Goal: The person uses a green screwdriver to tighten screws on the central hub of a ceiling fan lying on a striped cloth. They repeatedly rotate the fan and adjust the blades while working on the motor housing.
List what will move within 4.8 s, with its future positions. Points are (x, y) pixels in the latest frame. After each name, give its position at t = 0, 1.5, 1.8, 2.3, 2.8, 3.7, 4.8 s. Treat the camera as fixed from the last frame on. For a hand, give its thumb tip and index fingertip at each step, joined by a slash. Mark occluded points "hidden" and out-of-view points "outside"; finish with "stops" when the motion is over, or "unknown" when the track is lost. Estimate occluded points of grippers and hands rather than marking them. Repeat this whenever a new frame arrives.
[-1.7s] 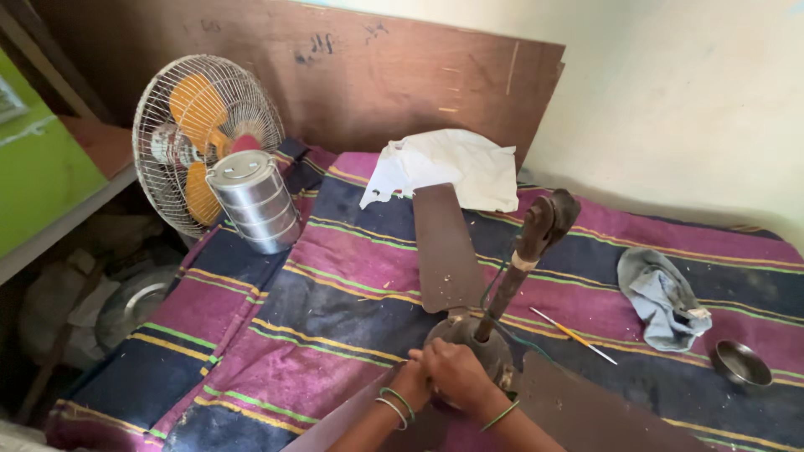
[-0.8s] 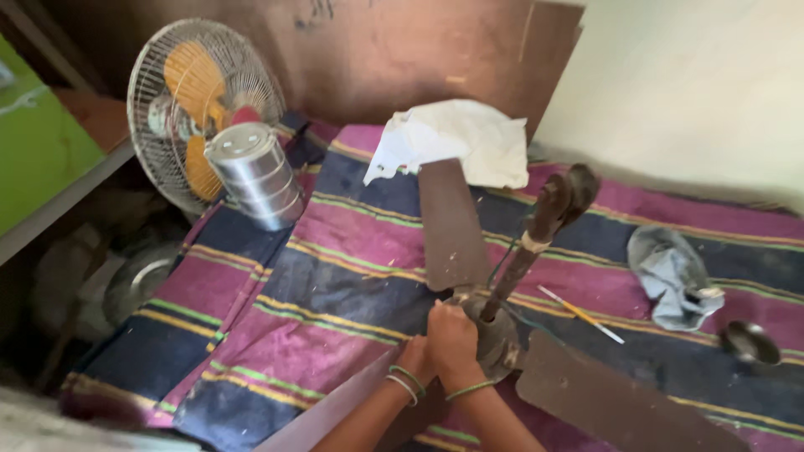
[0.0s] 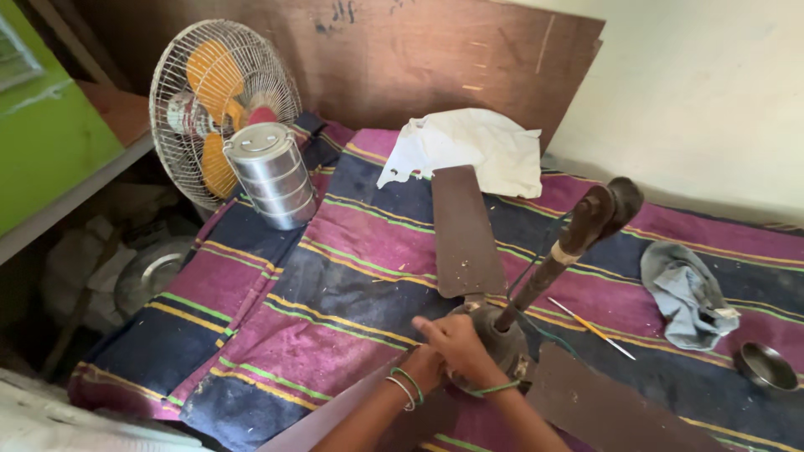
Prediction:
brown ceiling fan: (498, 334) (495, 332) (489, 331) (494, 331) (496, 332) (494, 329) (481, 337)
left hand: (446, 364)/(452, 355) (447, 362)/(449, 362) (450, 366)/(448, 365) (454, 362)/(452, 359) (455, 363)/(455, 350) (458, 358)/(458, 352) (423, 385)/(427, 362)
right hand: (418, 321)/(440, 344) (431, 318)/(450, 345) (440, 315)/(446, 344) (443, 312)/(446, 343) (425, 319)/(446, 347) (459, 311)/(455, 335) (518, 356)/(516, 346)

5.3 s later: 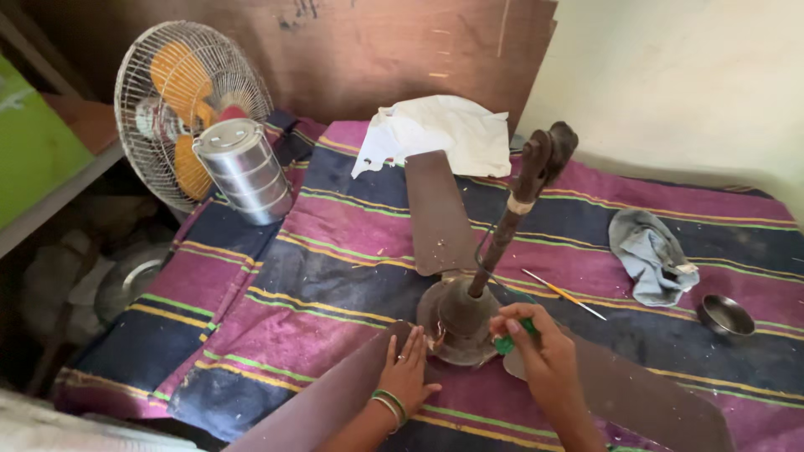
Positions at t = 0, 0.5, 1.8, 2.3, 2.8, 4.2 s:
brown ceiling fan: (467, 308) (462, 306) (459, 306) (463, 309) (478, 312) (489, 307)
green-handled screwdriver: (509, 340) (508, 338) (516, 279) (520, 266) (538, 281) (577, 274)
left hand: (440, 387)/(423, 335) (440, 405)/(435, 394) (423, 331)/(421, 311) (399, 367)/(394, 325) (500, 268)/(489, 227) (498, 239)/(486, 250)
right hand: (511, 321)/(503, 313) (510, 312)/(500, 306) (489, 254)/(513, 242) (501, 265)/(504, 268) (525, 260)/(529, 238) (614, 262)/(610, 265)

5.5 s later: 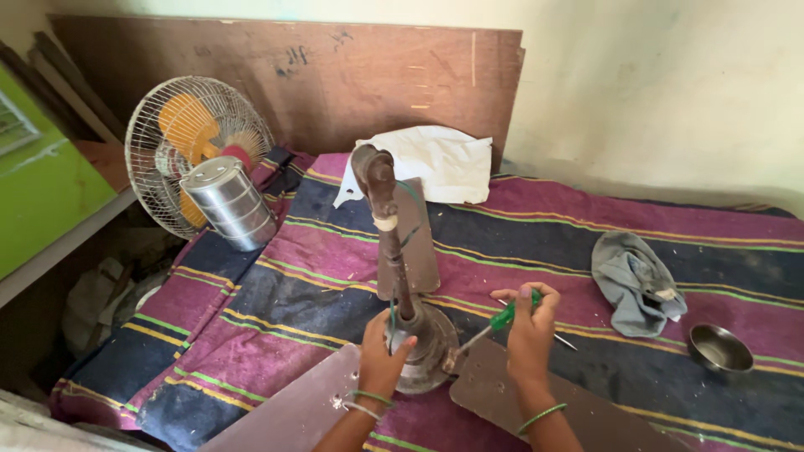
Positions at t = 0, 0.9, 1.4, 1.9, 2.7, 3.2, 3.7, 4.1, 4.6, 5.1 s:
brown ceiling fan: (417, 336) (396, 329) (362, 331) (347, 335) (362, 334) (369, 331) (389, 332) (389, 329) (387, 327) (383, 336)
green-handled screwdriver: (499, 321) (466, 242) (510, 294) (425, 254) (417, 256) (411, 258) (453, 273) (439, 247) (427, 234) (457, 227)
left hand: (413, 335)/(392, 305) (384, 244)/(389, 236) (407, 199)/(416, 181) (353, 179)/(413, 179) (385, 186)/(427, 192) (388, 191)/(406, 165) (376, 176)/(427, 175) (377, 180)/(410, 193) (376, 183)/(409, 189) (379, 183)/(413, 196)
right hand: (526, 286)/(525, 286) (441, 239)/(448, 240) (482, 287)/(492, 274) (392, 245)/(410, 235) (390, 240)/(407, 243) (388, 249)/(402, 246) (423, 258)/(438, 258) (405, 226)/(421, 216) (395, 211)/(417, 203) (416, 192)/(439, 202)

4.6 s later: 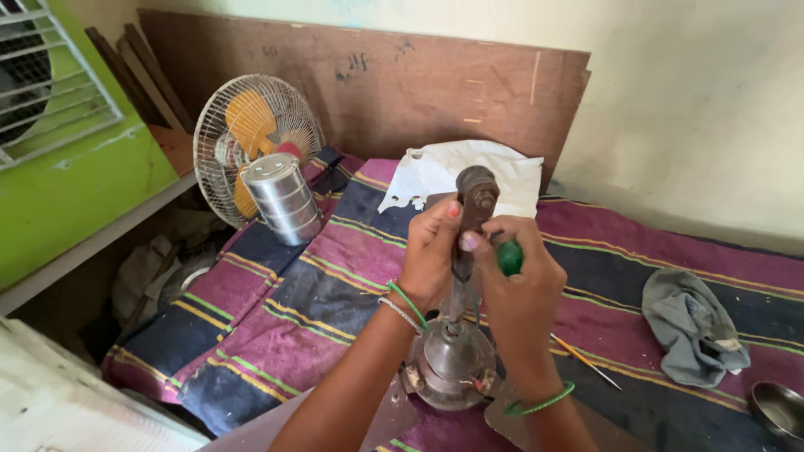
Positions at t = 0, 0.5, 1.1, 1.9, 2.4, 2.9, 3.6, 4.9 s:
green-handled screwdriver: (506, 261) (536, 256) (510, 274) (533, 370) (540, 393) (535, 435) (533, 451) (512, 362)
left hand: (452, 202)/(483, 211) (457, 203)/(487, 218) (448, 219)/(462, 197) (484, 271)/(471, 295) (492, 277)/(482, 293) (503, 290)/(479, 304) (503, 297)/(482, 311) (390, 396)/(384, 336)
right hand: (474, 233)/(498, 228) (496, 216)/(516, 228) (487, 251)/(493, 251) (522, 377)/(536, 359) (523, 391)/(541, 388) (514, 419)/(541, 416) (510, 442)/(534, 434) (500, 354)/(511, 365)

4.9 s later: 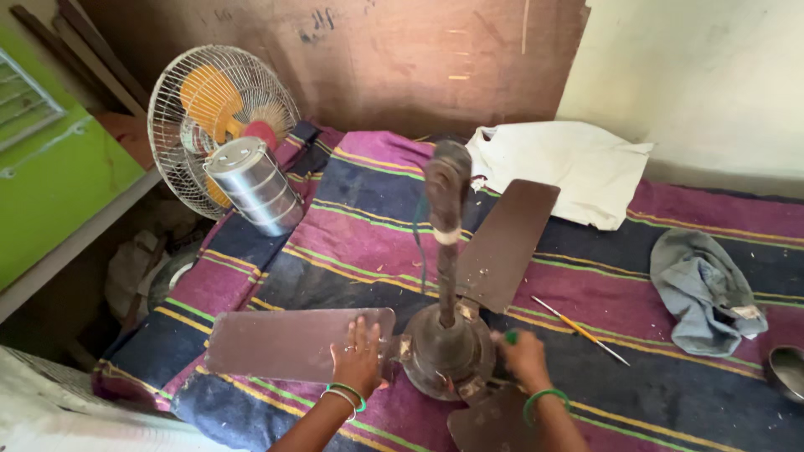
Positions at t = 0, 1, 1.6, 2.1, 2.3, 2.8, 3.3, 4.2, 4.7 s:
green-handled screwdriver: (509, 340) (524, 312) (559, 394) (543, 324) (537, 311) (536, 311) (536, 298) (533, 303) (535, 319)
right hand: (496, 334)/(508, 343) (507, 282)/(514, 277) (535, 361)/(531, 360) (525, 284)/(523, 301) (516, 270)/(520, 277) (517, 276)/(521, 278) (515, 271)/(517, 276) (509, 277)/(512, 283) (512, 284)/(514, 298)

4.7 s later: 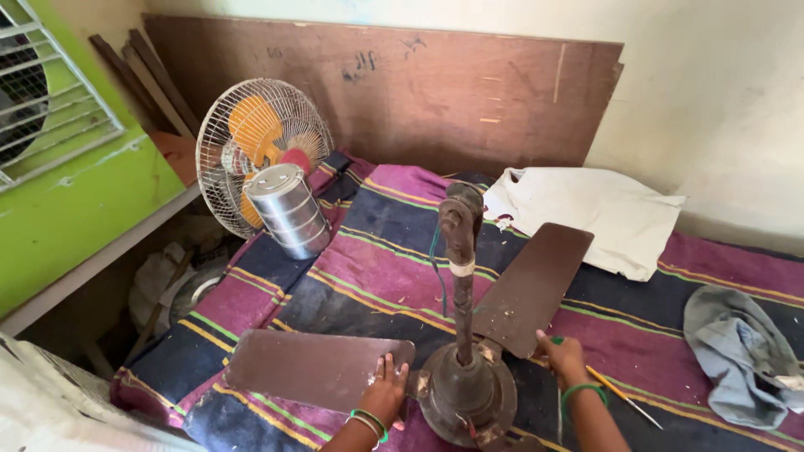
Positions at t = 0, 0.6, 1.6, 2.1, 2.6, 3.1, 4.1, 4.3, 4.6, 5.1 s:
brown ceiling fan: (466, 379) (471, 382) (470, 382) (469, 382) (470, 380) (473, 384) (454, 391) (456, 393) (458, 391) (468, 378)
green-handled screwdriver: (558, 367) (571, 377) (552, 358) (553, 358) (551, 357) (538, 300) (624, 376) (677, 420) (667, 404) (639, 309)
left hand: (398, 430)/(405, 363) (403, 432)/(406, 365) (403, 430)/(407, 365) (402, 431)/(406, 365) (403, 430)/(406, 363) (403, 431)/(405, 375) (335, 389)/(319, 397) (337, 388)/(316, 392) (338, 382)/(313, 392) (359, 342)/(333, 348)
right hand: (535, 329)/(536, 343) (554, 344)/(560, 360) (528, 332)/(534, 343) (534, 320)/(538, 335) (525, 327)/(534, 339) (514, 284)/(512, 304) (544, 350)/(552, 326) (607, 378)/(608, 353) (598, 355)/(603, 337) (585, 273)/(594, 257)

